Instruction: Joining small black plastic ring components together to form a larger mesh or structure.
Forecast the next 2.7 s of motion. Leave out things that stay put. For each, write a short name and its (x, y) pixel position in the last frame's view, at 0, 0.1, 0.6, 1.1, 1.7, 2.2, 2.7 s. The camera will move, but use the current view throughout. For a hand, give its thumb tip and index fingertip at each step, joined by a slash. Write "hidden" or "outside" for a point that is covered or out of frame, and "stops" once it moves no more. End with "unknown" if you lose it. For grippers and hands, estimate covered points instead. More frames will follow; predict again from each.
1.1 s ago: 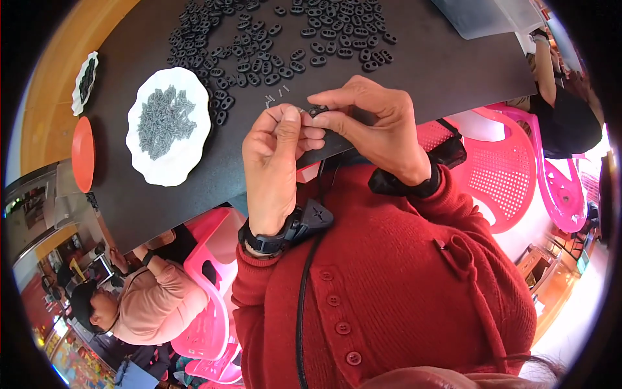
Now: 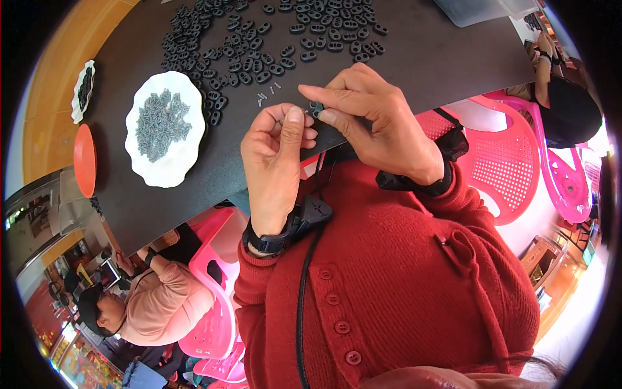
left hand: (293, 120)/(303, 124) (294, 120)/(304, 124) (296, 118)/(307, 122) (296, 118)/(306, 122) (297, 111)/(306, 118) (303, 109)/(311, 115) (303, 112)/(311, 117)
right hand: (327, 126)/(299, 101) (328, 127)/(301, 102) (330, 126)/(305, 101) (331, 126)/(305, 102) (328, 112)/(318, 98) (327, 108)/(322, 105) (328, 109)/(323, 105)

